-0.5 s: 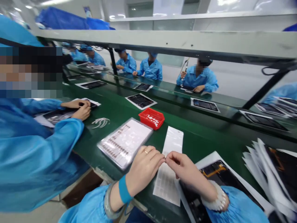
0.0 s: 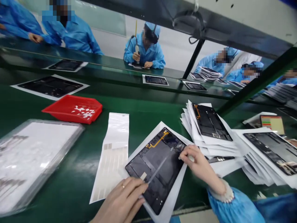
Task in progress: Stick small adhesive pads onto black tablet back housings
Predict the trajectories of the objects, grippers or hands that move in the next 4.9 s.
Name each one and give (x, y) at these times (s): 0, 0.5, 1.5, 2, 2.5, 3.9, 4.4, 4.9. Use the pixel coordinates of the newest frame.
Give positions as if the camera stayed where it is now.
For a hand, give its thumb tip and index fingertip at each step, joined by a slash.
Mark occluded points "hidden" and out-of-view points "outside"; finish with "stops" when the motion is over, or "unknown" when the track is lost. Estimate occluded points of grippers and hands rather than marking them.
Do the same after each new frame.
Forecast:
black tablet back housing on white liner: (157, 168) (156, 168) (162, 111) (126, 96) stops
black tablet back housing on white liner: (211, 122) (211, 122) (211, 122) (211, 122) (213, 120) (207, 122) (197, 145) (182, 155)
left hand: (143, 198)/(148, 187) (146, 198)/(148, 193) unknown
right hand: (178, 157)/(180, 164) (185, 158)/(184, 162) (183, 95)/(182, 97) (195, 100)/(196, 100) (225, 123)/(229, 124) (215, 124)/(216, 123) (214, 155)/(205, 152) unknown

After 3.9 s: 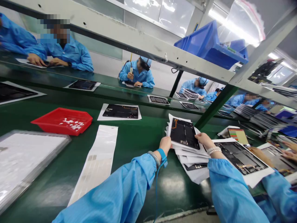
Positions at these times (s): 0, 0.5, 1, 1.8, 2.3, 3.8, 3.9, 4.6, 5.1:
black tablet back housing on white liner: (184, 133) (171, 150) (158, 159) (136, 173) stops
white backing sheet of adhesive pads: (98, 161) (98, 161) (98, 161) (99, 167) (98, 169) (102, 159) stops
small grey adhesive pad: hidden hidden hidden hidden (97, 159) (123, 187) (123, 187) (124, 185) (125, 184)
left hand: (174, 136)/(173, 137) (151, 146)/(155, 150) (88, 164)/(92, 153) (96, 159)/(94, 161) (96, 160)/(92, 163) (109, 203)/(118, 192) (113, 206)/(121, 190) (117, 207)/(121, 190) (121, 200)/(122, 190)
right hand: (193, 135)/(194, 135) (185, 158)/(181, 158) unknown

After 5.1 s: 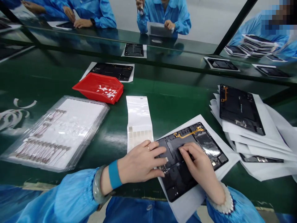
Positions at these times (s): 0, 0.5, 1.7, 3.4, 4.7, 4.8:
small adhesive-backed part with thin wires: hidden hidden hidden hidden (62, 126) (74, 124)
left hand: (165, 175)/(164, 164) (165, 178)/(164, 163) (166, 180)/(165, 161) (65, 113)/(63, 109) (49, 126)/(62, 123) (45, 124)/(58, 115)
right hand: (183, 150)/(181, 154) (182, 150)/(180, 154) (182, 151)/(181, 155) (139, 157)/(143, 159) (63, 130)/(70, 137) (76, 128)/(78, 134)

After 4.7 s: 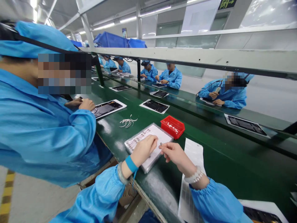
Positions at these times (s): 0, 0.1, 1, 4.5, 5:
small adhesive-backed part with thin wires: (161, 144) (165, 146) outside hidden hidden
left hand: (155, 141)/(158, 141) (152, 139)/(158, 136) outside outside (223, 204)/(225, 185)
right hand: (160, 147)/(161, 153) (165, 149)/(164, 154) outside outside unknown

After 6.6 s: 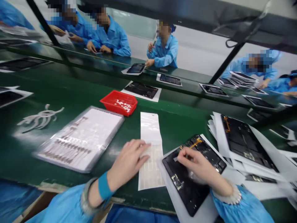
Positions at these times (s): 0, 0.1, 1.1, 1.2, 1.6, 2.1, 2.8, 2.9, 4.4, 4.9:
small grey adhesive pad: (176, 159) (178, 173) (176, 176) (176, 176) (176, 176) (177, 175) (178, 176) (177, 176) (181, 179) hidden
left hand: (149, 156)/(152, 147) (164, 179)/(170, 175) (168, 183)/(171, 182) (168, 183)/(171, 182) (166, 183)/(172, 180) (174, 188)/(178, 176) (177, 184)/(177, 176) (177, 184)/(176, 175) (132, 163)/(137, 161) (87, 118)/(85, 115)
right hand: (176, 157)/(178, 162) (181, 168)/(183, 174) (180, 170)/(181, 176) (181, 169)/(181, 176) (181, 169)/(181, 176) (191, 163)/(190, 163) (188, 165)/(186, 165) (188, 165)/(186, 166) (187, 170)/(187, 168) unknown

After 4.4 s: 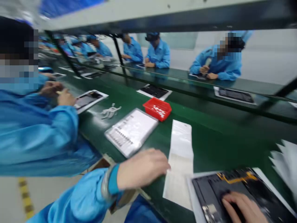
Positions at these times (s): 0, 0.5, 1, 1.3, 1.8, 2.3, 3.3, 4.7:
small adhesive-backed part with thin wires: hidden hidden hidden (135, 113) (137, 121) (144, 126) (137, 131) (199, 188)
left hand: (163, 164)/(167, 165) (132, 116)/(131, 114) (133, 114)/(132, 113) (135, 113)/(133, 118) (136, 120)/(137, 126) (135, 123)/(137, 122) (135, 132)/(138, 133) (198, 193)/(196, 198)

